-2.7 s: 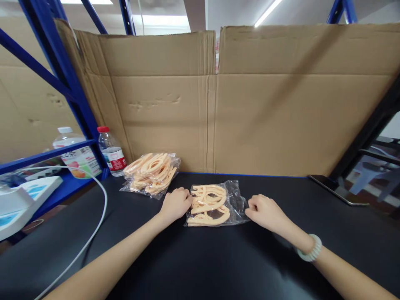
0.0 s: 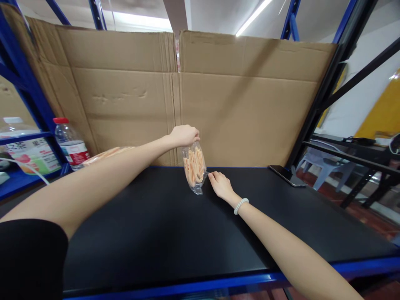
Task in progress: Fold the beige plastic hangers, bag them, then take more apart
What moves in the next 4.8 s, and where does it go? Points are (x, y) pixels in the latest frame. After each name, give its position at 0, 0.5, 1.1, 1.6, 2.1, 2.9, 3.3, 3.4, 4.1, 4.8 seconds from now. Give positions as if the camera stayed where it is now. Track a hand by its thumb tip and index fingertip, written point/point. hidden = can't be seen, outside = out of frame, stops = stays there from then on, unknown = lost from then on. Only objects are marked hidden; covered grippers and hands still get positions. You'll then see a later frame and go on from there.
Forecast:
clear plastic bag: (194, 166) (191, 151) (163, 157) (123, 136) (118, 146) (117, 150) stops
bunch of folded beige hangers: (194, 167) (194, 167) (183, 180) (183, 180) (183, 180) (184, 179) (190, 169) (190, 169) (174, 171) (174, 171)
left hand: (199, 139)/(196, 141) (198, 126)/(195, 127) (172, 130)/(169, 131) (104, 117)/(99, 118) (111, 142)/(108, 136) (185, 196)/(192, 179) (193, 177)/(193, 164) (192, 176)/(192, 163) (185, 214)/(193, 206) (183, 216)/(191, 203)
right hand: (210, 174)/(209, 178) (208, 175)/(208, 173) (205, 179)/(205, 178) (204, 181)/(204, 181) (203, 182)/(204, 182) (204, 180)/(205, 176) (209, 175)/(209, 173) (209, 175)/(210, 173) (207, 175)/(201, 163) (209, 175)/(202, 167)

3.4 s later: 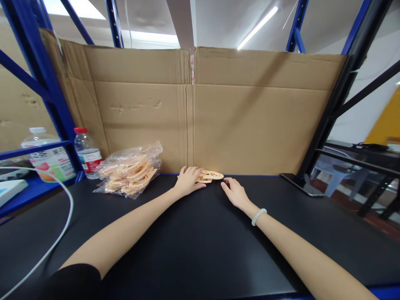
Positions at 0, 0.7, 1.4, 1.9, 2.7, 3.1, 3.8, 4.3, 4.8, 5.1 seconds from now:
bunch of folded beige hangers: (204, 177) (194, 179) stops
beige folding hanger body: hidden (204, 186) (204, 184) (205, 192) (173, 204) (179, 199) (173, 233) (172, 234) (171, 241) (171, 240)
small beige hanger end piece: hidden hidden hidden hidden (209, 198) (216, 188) (212, 201) (209, 202) (211, 208) (213, 216)
curved beige hanger arm: hidden hidden hidden hidden (196, 212) (191, 209) (173, 225) (176, 228) (178, 225) (180, 223)
left hand: (205, 183)/(205, 170) (203, 225)/(211, 216) (202, 226)/(208, 212) (201, 208)/(199, 208) (177, 195)/(177, 203) (184, 200)/(184, 203) (191, 211)/(193, 213) (193, 216)/(195, 225) (193, 220)/(185, 236) (194, 221)/(189, 239)
right hand: (223, 183)/(223, 180) (219, 183)/(213, 170) (222, 183)/(215, 174) (197, 207)/(209, 175) (205, 196)/(209, 201) (205, 196)/(207, 196) (198, 210)/(196, 210) (195, 210)/(195, 214) (199, 212)/(195, 222) (195, 217)/(192, 232)

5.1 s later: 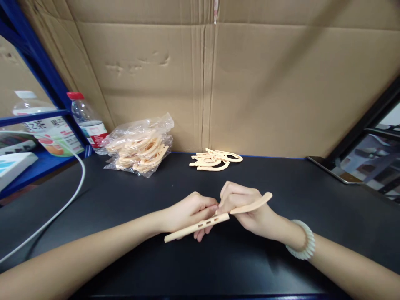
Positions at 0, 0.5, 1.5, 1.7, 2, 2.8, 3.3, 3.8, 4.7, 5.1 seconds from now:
beige folding hanger body: (196, 227) (186, 199) (195, 202) (197, 194) (198, 188) (196, 185) (196, 189) (198, 190) (194, 188) (193, 187)
small beige hanger end piece: (251, 207) (246, 179) (244, 175) stops
curved beige hanger arm: (202, 206) (203, 203) (219, 197) (227, 186) (228, 183) (235, 181) (242, 188) (240, 186) (240, 179) (240, 187)
beige hanger hook: hidden (197, 195) (209, 197) (212, 186) (215, 182) (213, 178) (216, 181) (216, 183) (210, 179) (209, 178)
left hand: (222, 208)/(214, 225) (207, 181)/(213, 179) (205, 181)/(210, 175) (187, 167)/(207, 175) (214, 183)/(211, 195) (208, 179)/(202, 179) (209, 180)/(211, 190) (210, 182)/(206, 192) (198, 177)/(202, 186) (198, 177)/(201, 186)
right hand: (224, 204)/(221, 221) (249, 189)/(242, 180) (212, 202)/(214, 205) (219, 188)/(222, 192) (223, 187)/(229, 164) (230, 194)/(221, 200) (225, 199)/(224, 204) (228, 198)/(214, 199) (239, 191)/(241, 198) (243, 199)/(242, 203)

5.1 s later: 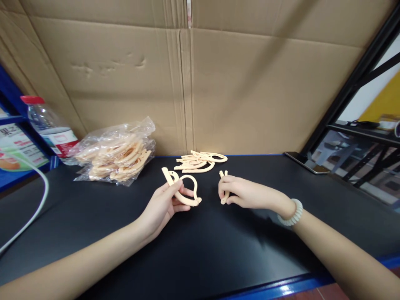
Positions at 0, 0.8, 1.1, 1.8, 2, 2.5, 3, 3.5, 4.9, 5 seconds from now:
beige folding hanger body: (177, 193) (178, 195) (178, 195) (186, 195) (192, 198) (192, 192) (186, 193) (188, 201) (176, 219) (174, 215)
small beige hanger end piece: (227, 175) (234, 179) (236, 179) (237, 182) stops
curved beige hanger arm: (224, 188) (224, 179) stops
small beige hanger end piece: hidden hidden hidden hidden (199, 184) (204, 195) (226, 198) (228, 216) (233, 188) (234, 177)
beige hanger hook: (193, 182) (194, 183) (194, 183) (202, 186) (215, 200) (216, 218) (182, 251) (189, 222) (183, 233) (186, 231)
left hand: (182, 182)/(185, 191) (185, 181)/(188, 194) (185, 181)/(188, 194) (200, 199)/(195, 196) (204, 202)/(204, 196) (200, 198)/(202, 188) (191, 193)/(196, 183) (193, 200)/(201, 194) (197, 194)/(199, 203) (196, 191)/(197, 200)
right hand: (228, 199)/(227, 203) (246, 184)/(238, 186) (242, 182)/(234, 183) (217, 196)/(210, 183) (210, 208)/(199, 198) (211, 189)/(204, 183) (213, 183)/(211, 183) (207, 195)/(205, 209) (223, 170)/(220, 179) (227, 167)/(224, 172)

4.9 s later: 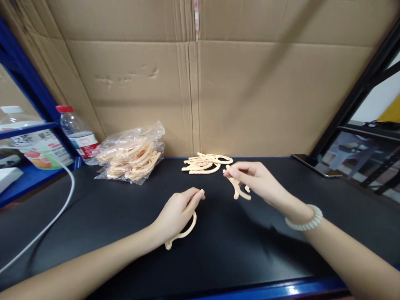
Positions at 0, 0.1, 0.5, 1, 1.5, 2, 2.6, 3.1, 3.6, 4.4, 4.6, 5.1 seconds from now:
beige folding hanger body: (184, 215) (182, 211) (185, 213) (189, 208) (190, 208) (195, 196) (191, 200) (192, 203) (193, 202) (191, 200) (200, 193) (197, 185)
small beige hanger end piece: (238, 187) (239, 177) (242, 178) stops
beige hanger hook: (190, 228) (193, 226) (206, 209) (208, 199) (206, 198) (218, 189) (219, 189) (218, 193) (217, 195) (216, 181) stops
left hand: (203, 193)/(205, 202) (203, 190)/(203, 199) (196, 180)/(192, 191) (194, 178)/(188, 187) (195, 179)/(188, 186) (192, 185)/(184, 166) (206, 207)/(204, 209) (204, 211)/(205, 219) (204, 212)/(206, 221) (206, 206)/(209, 208) (204, 207)/(208, 213) (203, 204)/(209, 202)
right hand: (227, 170)/(225, 178) (232, 168)/(229, 172) (244, 175)/(238, 181) (241, 175)/(237, 180) (208, 226)/(202, 213) (211, 209)/(212, 211) (211, 208)/(214, 211) (210, 216)/(214, 219) (211, 220)/(218, 222) (216, 196)/(213, 197) stops

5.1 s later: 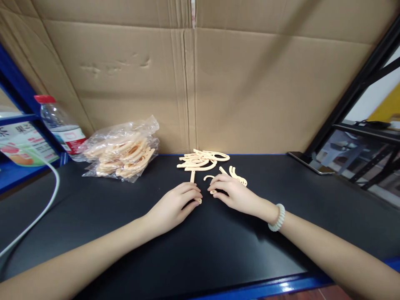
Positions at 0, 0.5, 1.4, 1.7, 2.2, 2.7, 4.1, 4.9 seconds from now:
curved beige hanger arm: (224, 172) (229, 181) (226, 183) stops
right hand: (213, 194)/(207, 194) (232, 184)/(229, 176) (248, 191)/(241, 186) (241, 187)/(236, 186) (240, 187)/(237, 186) (228, 196)/(224, 193) (242, 171)/(238, 172) (239, 170)/(234, 167)

